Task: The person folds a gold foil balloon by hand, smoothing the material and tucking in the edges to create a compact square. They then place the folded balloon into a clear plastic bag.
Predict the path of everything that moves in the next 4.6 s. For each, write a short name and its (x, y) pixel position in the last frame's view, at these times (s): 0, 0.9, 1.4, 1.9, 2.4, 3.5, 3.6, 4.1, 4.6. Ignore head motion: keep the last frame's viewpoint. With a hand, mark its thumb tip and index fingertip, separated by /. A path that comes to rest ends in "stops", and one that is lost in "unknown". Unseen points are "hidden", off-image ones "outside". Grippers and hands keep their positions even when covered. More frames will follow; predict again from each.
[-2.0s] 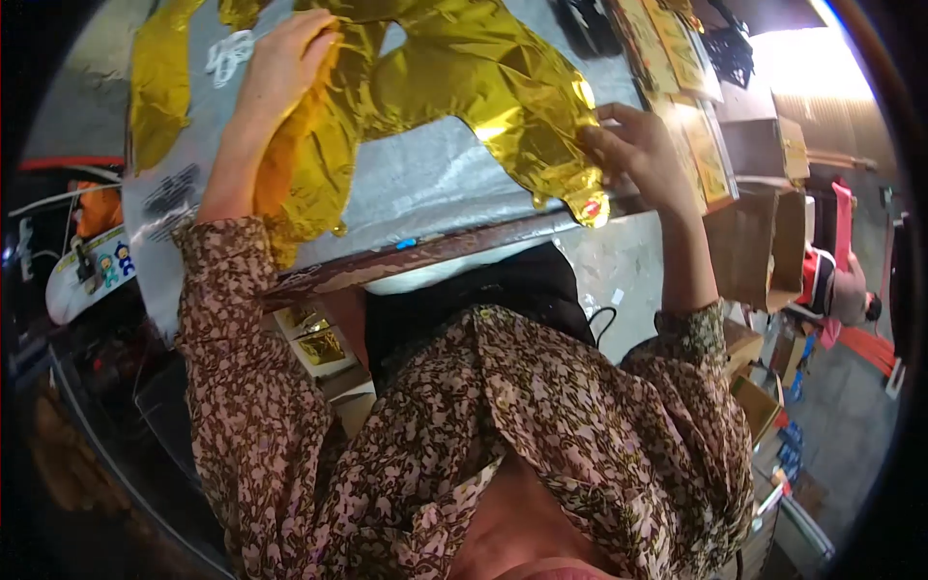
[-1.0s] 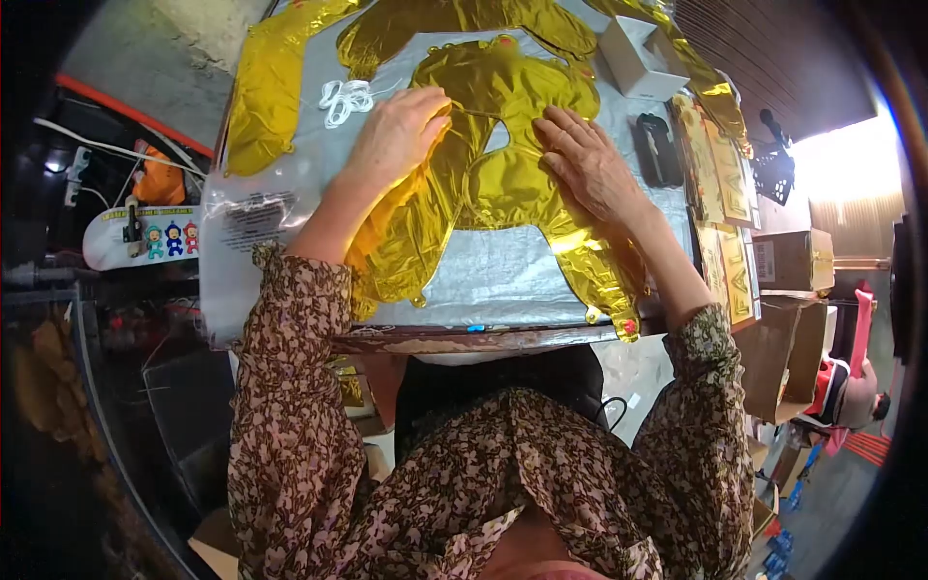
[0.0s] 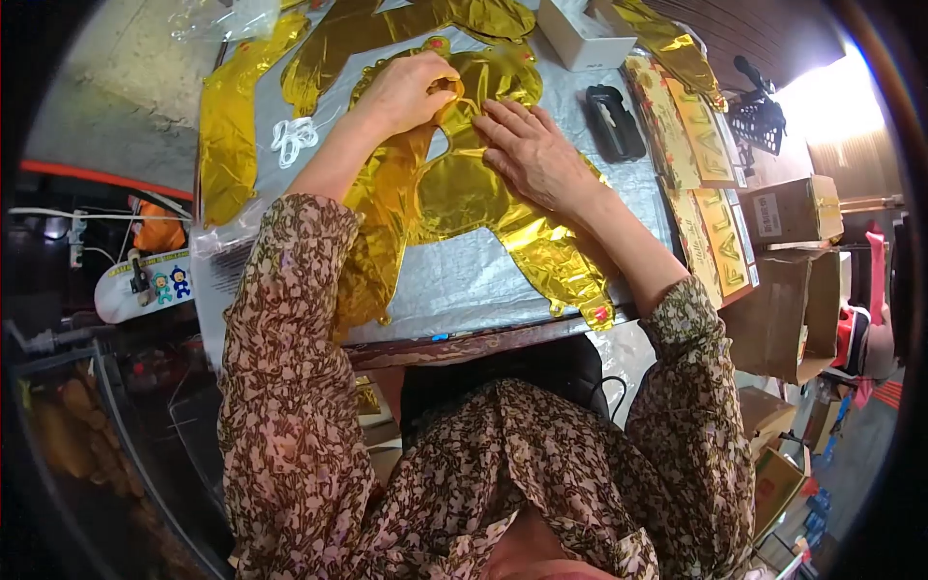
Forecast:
gold foil letter balloon: (457, 177) (467, 181) (468, 179) (471, 182) (477, 178) (421, 184) (422, 188) (430, 193) (425, 195)
left hand: (451, 90)/(453, 76) (451, 93)/(456, 74) (452, 93)/(456, 73) (456, 97)/(456, 73) (466, 113)/(465, 69) (429, 87)/(451, 82) (424, 82)/(447, 73) (427, 83)/(441, 77) (437, 83)/(458, 64)
right hand: (492, 153)/(483, 116) (565, 189)/(595, 173) (574, 188)/(592, 185) (585, 196)/(585, 190) (579, 187)/(561, 151) (410, 204)/(411, 159) (418, 209)/(422, 166) (485, 129)/(476, 88) (478, 134)/(467, 95)

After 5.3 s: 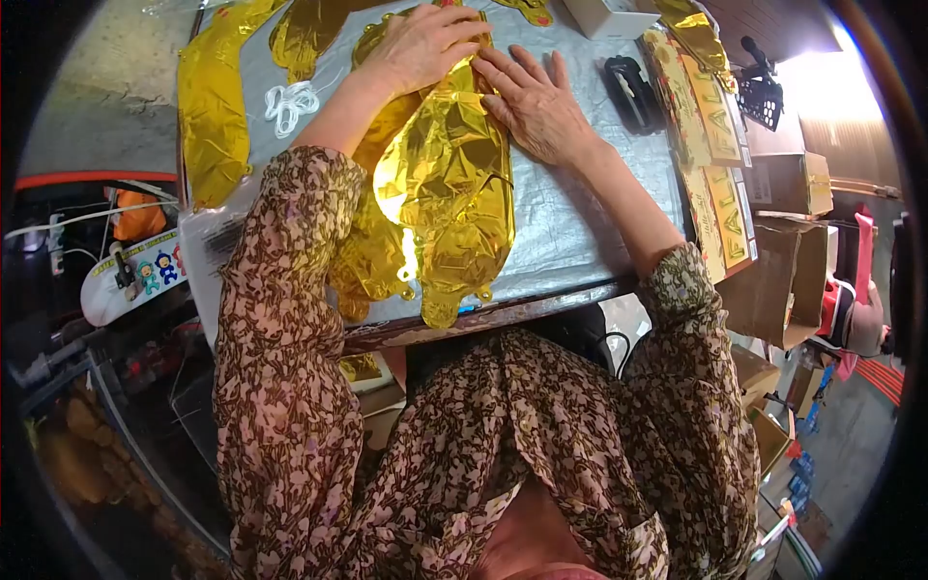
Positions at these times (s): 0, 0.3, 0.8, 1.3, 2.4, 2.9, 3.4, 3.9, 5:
left hand: (469, 42)/(486, 24) (467, 41)/(478, 22) (464, 39)/(480, 20) (464, 41)/(482, 28) (475, 43)/(476, 37) (483, 57)/(479, 34) (485, 60)/(490, 31) (460, 97)/(460, 75) (457, 122)/(457, 88)
right hand: (490, 99)/(478, 60) (490, 100)/(476, 60) (483, 100)/(471, 61) (482, 100)/(471, 61) (479, 108)/(474, 62) (488, 188)/(484, 132) (488, 102)/(479, 85) (487, 107)/(480, 91) (486, 71)/(477, 57)

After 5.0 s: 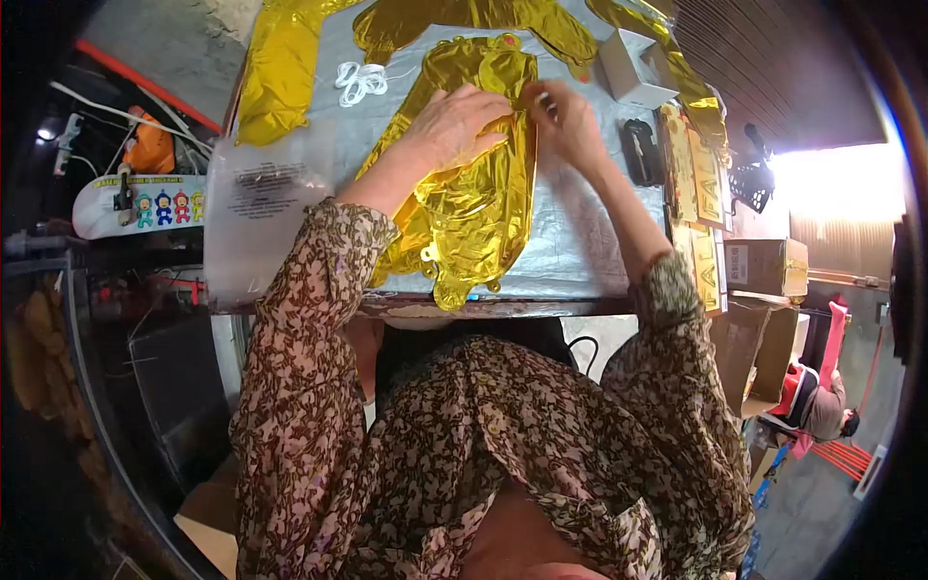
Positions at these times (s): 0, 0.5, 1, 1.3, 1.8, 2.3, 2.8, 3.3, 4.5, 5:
gold foil letter balloon: (470, 174) (464, 172) (461, 172) (456, 169) (455, 168) (472, 174) (473, 174) (488, 168) stops
left hand: (501, 138)/(507, 111) (496, 129)/(500, 76) (445, 133)/(375, 110) (447, 128)/(381, 112) (443, 123)/(404, 104) (451, 169)/(446, 103) (432, 180)/(418, 145) (479, 169)/(469, 136) (466, 154)/(476, 119) (470, 114)/(471, 86)
right hand: (534, 104)/(530, 91) (524, 129)/(506, 102) (494, 143)/(473, 108) (488, 149)/(462, 117) (488, 150)/(458, 123) (485, 151)/(458, 125) (485, 150)/(458, 125) (503, 147)/(497, 132) (518, 148)/(499, 119) (509, 156)/(491, 131)

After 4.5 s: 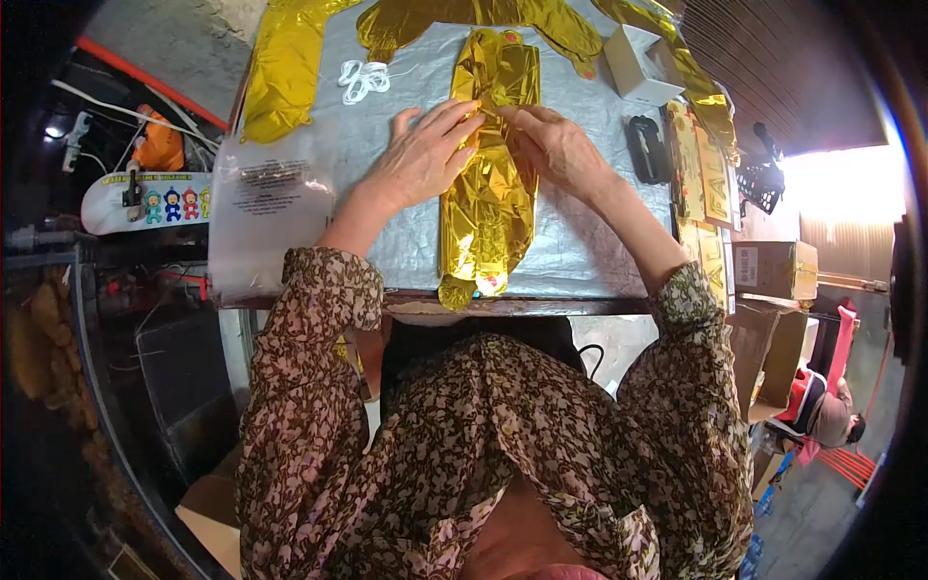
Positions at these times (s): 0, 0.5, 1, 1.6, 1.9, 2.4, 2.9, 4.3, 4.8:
left hand: (467, 150)/(477, 115) (470, 110)/(472, 81) (477, 102)/(478, 72) (475, 100)/(475, 63) (469, 137)/(478, 97) (467, 175)/(478, 129) (454, 210)/(482, 126) (451, 149)/(474, 137) (456, 143)/(473, 133)
right hand: (519, 144)/(500, 115) (510, 152)/(492, 126) (511, 155)/(493, 127) (513, 155)/(494, 126) (516, 150)/(495, 122) (512, 154)/(498, 124) (512, 165)/(500, 123) (507, 174)/(498, 124) (520, 166)/(509, 124)

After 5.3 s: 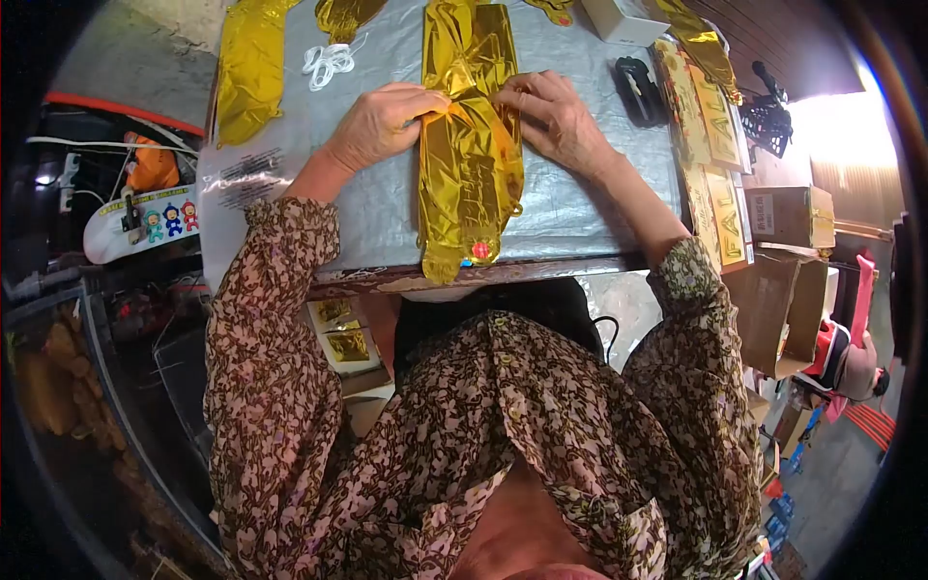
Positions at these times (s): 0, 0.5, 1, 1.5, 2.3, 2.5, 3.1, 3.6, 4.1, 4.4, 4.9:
gold foil letter balloon: (470, 128) (471, 131) (473, 133) (474, 140) (468, 75) (461, 66) (454, 69) (461, 69) (469, 74) stops
left hand: (423, 113)/(443, 103) (429, 122)/(446, 110) (423, 126)/(459, 116) (426, 140)/(446, 123) (435, 131)/(434, 119) (438, 125)/(433, 114) (432, 117)/(410, 129) (437, 117)/(411, 127) (440, 122)/(414, 126) stops
right hand: (519, 121)/(499, 93) (510, 144)/(486, 102) (513, 136)/(495, 117) (511, 140)/(494, 122) (511, 132)/(506, 123) (500, 122)/(504, 121) (500, 116)/(514, 114) (519, 108)/(528, 111) (521, 122)/(528, 121) (519, 127)/(534, 132) (478, 136)/(478, 78)

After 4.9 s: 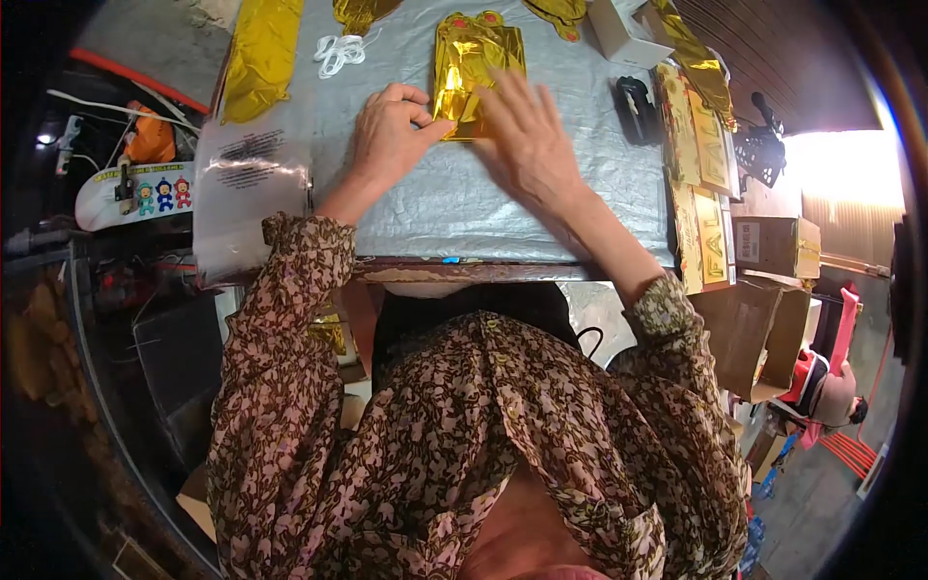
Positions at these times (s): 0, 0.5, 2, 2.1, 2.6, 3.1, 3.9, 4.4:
gold foil letter balloon: (478, 80) (477, 72) (492, 117) (485, 117) (489, 125) (492, 132) (479, 151) (480, 149)
left hand: (445, 127)/(423, 128) (445, 128)/(423, 90) (454, 98)/(464, 82) (461, 109)/(472, 87) (457, 118)/(470, 96) (456, 123)/(471, 101) (424, 129)/(433, 90) (428, 140)/(433, 100)
right hand: (482, 140)/(489, 85) (458, 142)/(462, 91) (532, 110)/(547, 96) (531, 114)/(546, 100) (530, 106)/(548, 98) (531, 93)/(521, 70) (522, 118)/(495, 97) (518, 116)/(491, 94)

